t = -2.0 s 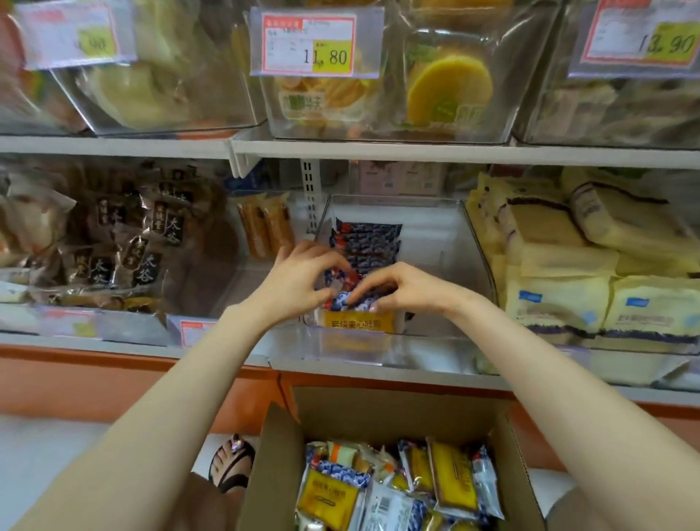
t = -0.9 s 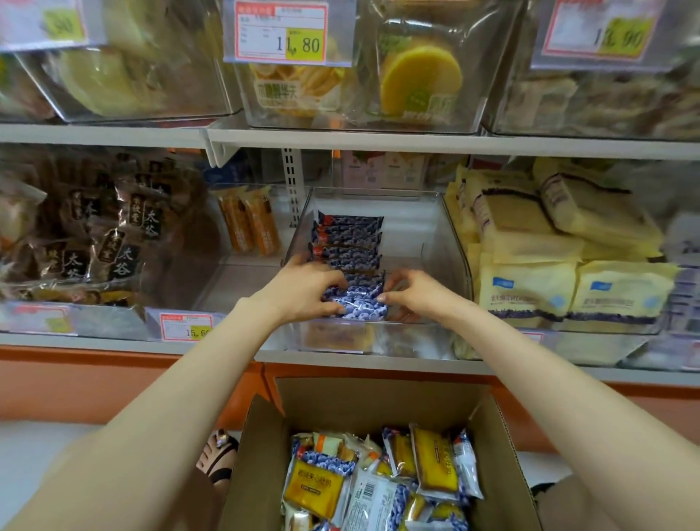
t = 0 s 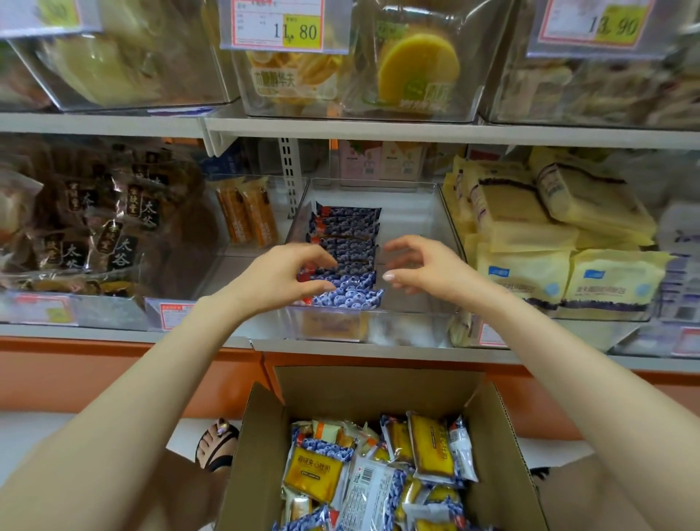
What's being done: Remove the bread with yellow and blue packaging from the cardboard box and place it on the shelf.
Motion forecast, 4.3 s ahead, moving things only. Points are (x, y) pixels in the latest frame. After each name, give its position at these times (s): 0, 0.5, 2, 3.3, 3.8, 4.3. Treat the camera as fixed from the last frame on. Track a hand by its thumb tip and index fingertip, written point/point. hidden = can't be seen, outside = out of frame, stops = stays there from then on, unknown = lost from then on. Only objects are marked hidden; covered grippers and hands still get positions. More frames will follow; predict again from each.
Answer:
yellow and blue bread pack: (314, 471) (314, 471) (367, 466) (461, 496) (449, 470) (456, 375)
yellow and blue bread pack: hidden outside outside outside outside (380, 441)
left hand: (335, 282)/(338, 260) (357, 442)/(357, 422) (372, 451)/(376, 430) outside/(369, 527) outside/(393, 514) (357, 399)/(377, 394)
right hand: (382, 275)/(381, 248) (424, 463)/(407, 427) (426, 482)/(396, 442) (463, 488)/(446, 469) (454, 463)/(434, 441) (470, 378)/(457, 346)

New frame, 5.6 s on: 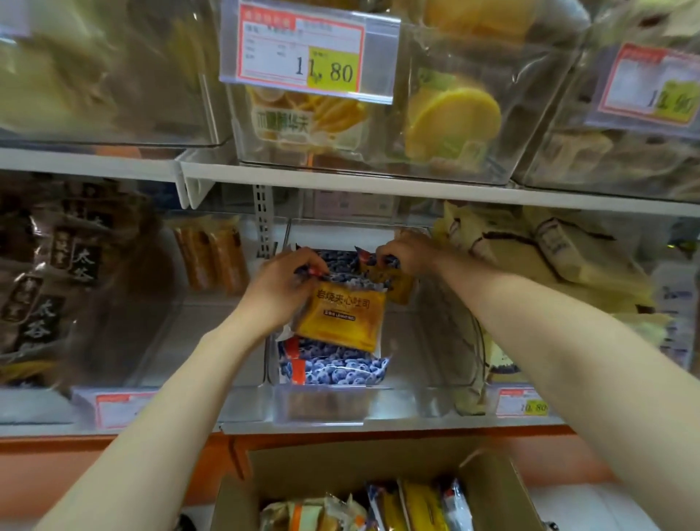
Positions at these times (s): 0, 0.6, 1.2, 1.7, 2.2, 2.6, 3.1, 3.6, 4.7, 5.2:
yellow and blue bread pack: (341, 311) (347, 313) (367, 298) (407, 285) (397, 275) (412, 273) (393, 294) (391, 291) stops
left hand: (313, 274)/(327, 265) (319, 277)/(333, 268) (346, 275)/(350, 254) (367, 296)/(358, 245) (349, 331)/(347, 297) (347, 337)/(346, 303) (349, 331)/(345, 304) (351, 324)/(347, 303) (411, 486)/(416, 466) outside
right hand: (404, 257)/(382, 262) (380, 290)/(365, 274) (380, 284)/(366, 261) (414, 287)/(390, 269) (408, 280)/(385, 266) (414, 269)/(391, 263) (401, 278)/(373, 286) (397, 294)/(371, 293) outside/(426, 528) outside

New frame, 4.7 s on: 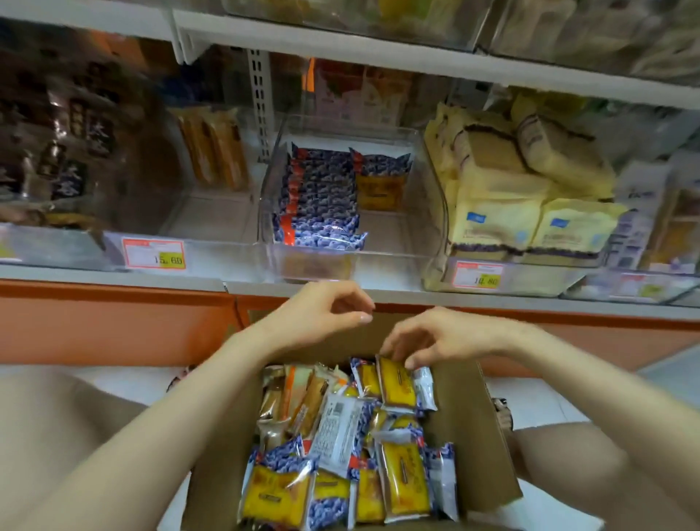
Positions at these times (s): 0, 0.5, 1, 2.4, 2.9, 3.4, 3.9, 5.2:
yellow and blue bread pack: (340, 431) (343, 434) (352, 415) (394, 415) (405, 389) (463, 296) (404, 159) (376, 187)
yellow and blue bread pack: (276, 492) (276, 492) (276, 492) (278, 497) (325, 429) (365, 313) (317, 184) (307, 190)
left hand: (369, 317)/(376, 307) (331, 427)/(310, 403) (351, 414)/(346, 401) (267, 494)/(274, 465) (316, 419)/(318, 398) (350, 305)/(345, 281) (306, 164)/(293, 142) (301, 166)/(290, 148)
right hand: (403, 368)/(380, 353) (401, 429)/(389, 423) (410, 400)/(401, 398) (396, 413)/(383, 387) (404, 394)/(385, 367) (447, 300)/(435, 261) (407, 166)/(386, 133) (383, 216)/(362, 204)

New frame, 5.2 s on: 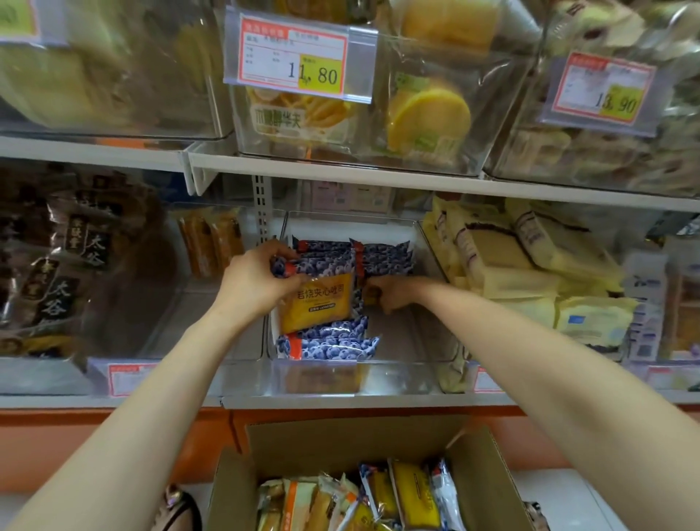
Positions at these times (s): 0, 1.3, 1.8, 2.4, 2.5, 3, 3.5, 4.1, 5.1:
yellow and blue bread pack: (316, 298) (401, 284) (389, 305) stops
yellow and blue bread pack: (415, 494) (415, 494) (415, 494) (415, 494) (415, 494) (415, 494) (415, 494) (422, 493) (498, 501)
left hand: (308, 273)/(296, 254) (321, 299)/(313, 281) (306, 308)/(303, 291) (309, 306)/(308, 292) (308, 306)/(308, 292) (351, 347)/(360, 341) (384, 512)/(383, 492) (415, 511)/(416, 484) (394, 503)/(401, 485)
right hand: (389, 308)/(365, 293) (395, 272)/(386, 258) (391, 296)/(374, 287) (391, 306)/(380, 291) (390, 309)/(380, 292) (422, 356)/(403, 307) (468, 525)/(433, 482) (478, 478)/(454, 451) (490, 492)/(464, 443)

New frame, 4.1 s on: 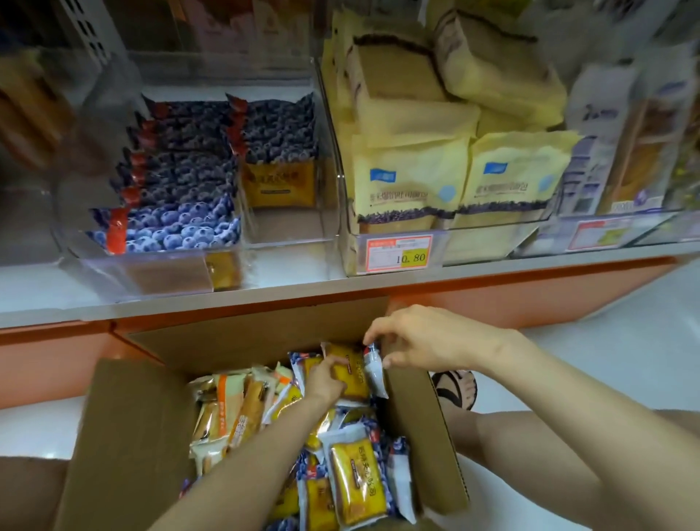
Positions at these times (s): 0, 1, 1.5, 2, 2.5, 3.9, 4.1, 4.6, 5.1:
yellow and blue bread pack: (349, 371) (395, 378) (400, 368) (394, 381) (344, 344) (271, 191) (278, 199) hidden hidden
yellow and blue bread pack: (308, 369) (308, 369) (333, 373) (320, 379) (249, 357) (127, 195) (129, 177) (201, 170) (284, 177)
left hand: (341, 387)/(345, 364) (309, 385)/(317, 369) (330, 385)/(326, 363) (305, 394)/(322, 364) (245, 378)/(251, 332) (78, 172)/(74, 144) (85, 159)/(81, 130) (160, 166)/(144, 128) (123, 171)/(126, 145)
right hand: (376, 358)/(357, 335) (388, 370)/(365, 326) (392, 366)/(363, 328) (385, 379)/(347, 345) (349, 342)/(303, 273) (285, 157)/(251, 171) (279, 191)/(243, 178) (201, 143)/(168, 107) (282, 167)/(252, 154)

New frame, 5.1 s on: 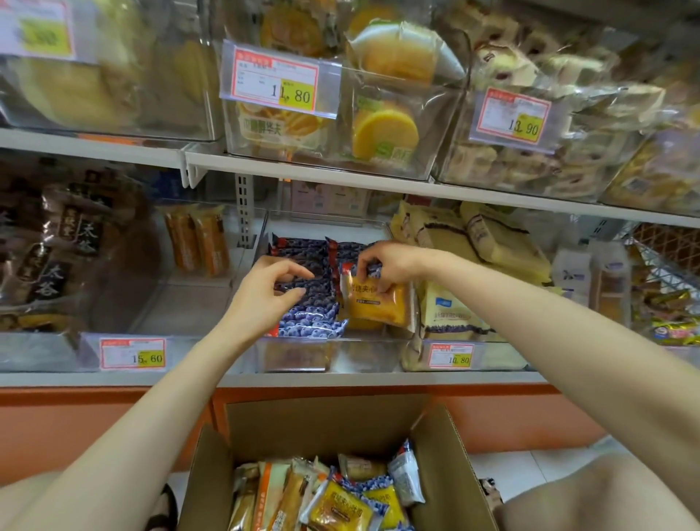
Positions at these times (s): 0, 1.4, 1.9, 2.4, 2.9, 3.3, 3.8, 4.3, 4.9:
yellow and blue bread pack: (377, 297) (366, 317) stops
yellow and blue bread pack: (341, 509) (341, 509) (341, 509) (346, 515) (360, 488) (425, 477) (448, 467) (447, 467) (438, 417)
yellow and blue bread pack: outside outside outside outside outside outside outside outside (373, 481)
left hand: (304, 288)/(315, 275) (318, 316)/(330, 310) (360, 453)/(367, 447) (344, 516)/(319, 480) (353, 478)/(354, 469) (400, 455)/(403, 438) outside outside (363, 470)/(375, 459)
right hand: (378, 291)/(361, 281) (364, 317)/(354, 317) (421, 460)/(405, 453) (429, 457)/(406, 440) (428, 482)/(405, 463) (421, 481)/(401, 448) (443, 473)/(423, 447) (439, 473)/(416, 449) (434, 423)/(411, 395)

